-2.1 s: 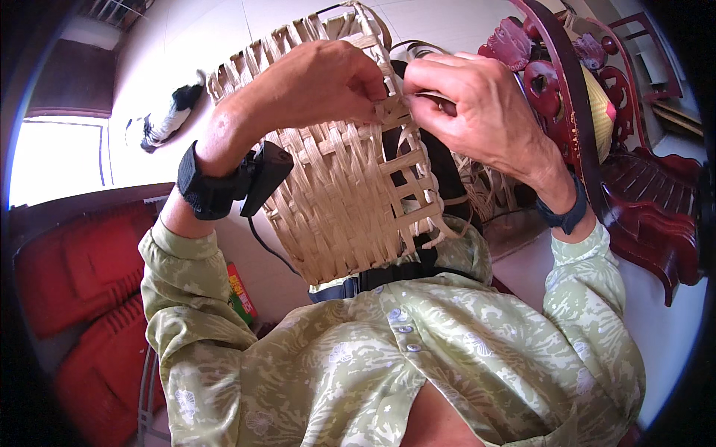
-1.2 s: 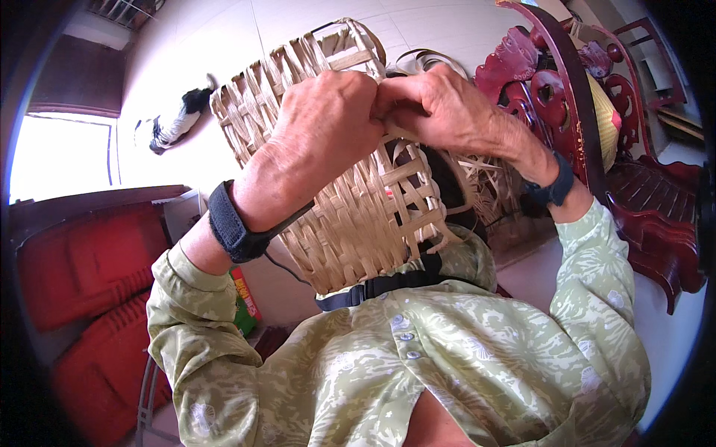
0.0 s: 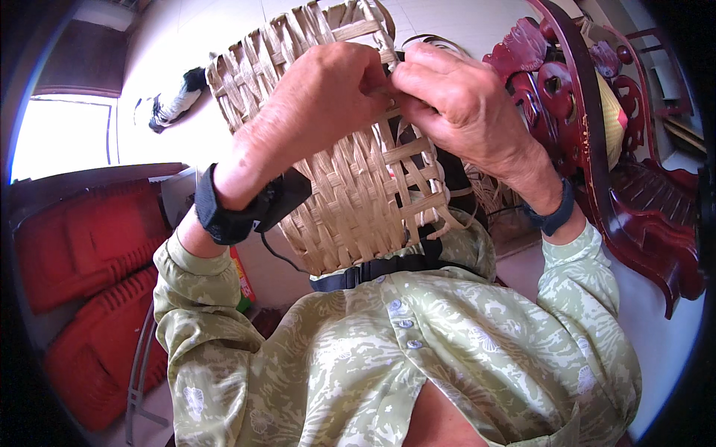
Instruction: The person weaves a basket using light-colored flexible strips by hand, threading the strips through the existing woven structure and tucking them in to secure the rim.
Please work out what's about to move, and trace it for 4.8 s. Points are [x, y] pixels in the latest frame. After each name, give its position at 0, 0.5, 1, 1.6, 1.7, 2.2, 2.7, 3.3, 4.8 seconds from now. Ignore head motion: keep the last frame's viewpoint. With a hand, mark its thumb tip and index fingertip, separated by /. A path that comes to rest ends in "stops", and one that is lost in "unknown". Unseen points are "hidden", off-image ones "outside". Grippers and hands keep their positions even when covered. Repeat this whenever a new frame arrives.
woven basket: [333, 154] [336, 162] [329, 154] [341, 191] [346, 190] [291, 132] [294, 133] [285, 129] [327, 163]
light flexible weaving strip: [392, 98] [402, 103] [393, 107] [384, 103] [386, 107] [409, 159] [385, 153] [390, 139] [358, 62]
left hand: [381, 99]/[371, 81] [365, 96]/[360, 83] [373, 97]/[382, 81] [387, 107]/[380, 84] [383, 108]/[380, 91] [366, 169]/[382, 155] [357, 165]/[372, 143] [371, 121]/[357, 124] [339, 94]/[359, 60]
right hand: [404, 96]/[404, 86] [424, 107]/[429, 92] [406, 104]/[407, 89] [402, 86]/[396, 73] [402, 84]/[400, 73] [408, 125]/[389, 120] [384, 95]/[365, 88] [366, 81]/[363, 87] [336, 18]/[355, 49]

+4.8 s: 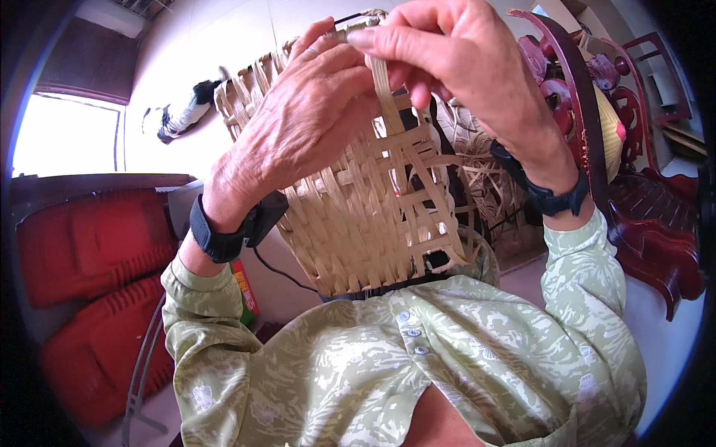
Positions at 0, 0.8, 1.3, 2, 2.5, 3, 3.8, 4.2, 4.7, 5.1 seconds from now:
woven basket: [352, 173] [347, 174] [338, 179] [344, 167] [345, 167] [343, 171] [318, 148] [320, 150] [333, 153] [340, 129]
light flexible weaving strip: [383, 84] [427, 15] [333, 53] [406, 68] [394, 75] [350, 98] [424, 162] [413, 163] [394, 149] [389, 42]
left hand: [361, 112]/[380, 82] [372, 98]/[364, 95] [331, 89]/[330, 61] [351, 74]/[350, 63] [369, 65]/[346, 42] [380, 77]/[350, 35] [325, 5]/[324, 18] [324, 66]/[344, 46] [332, 62]/[341, 48] outside
right hand: [371, 45]/[383, 73] outside [358, 62]/[350, 70] [373, 114]/[369, 59] [377, 57]/[368, 52] [345, 71]/[348, 59] [369, 80]/[351, 60] [363, 78]/[347, 44] [373, 61]/[374, 18] [444, 141]/[453, 115]

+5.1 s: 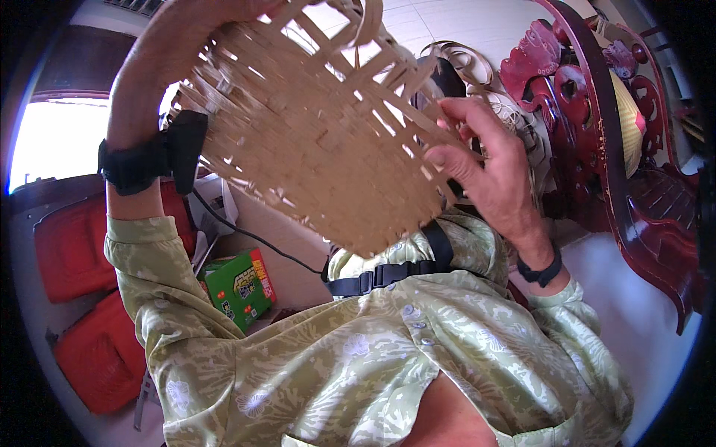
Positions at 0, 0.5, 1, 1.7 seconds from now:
woven basket: [319, 129] [384, 98] [397, 108] [393, 147]
light flexible weaving strip: [367, 34] [408, 12] [370, 81] [358, 137]
left hand: outside [263, 35]/[276, 32] [354, 135]/[341, 128] [358, 191]/[355, 200]
right hand: [427, 135]/[442, 105] [480, 38]/[476, 28] [474, 42]/[465, 35] [413, 116]/[403, 111]

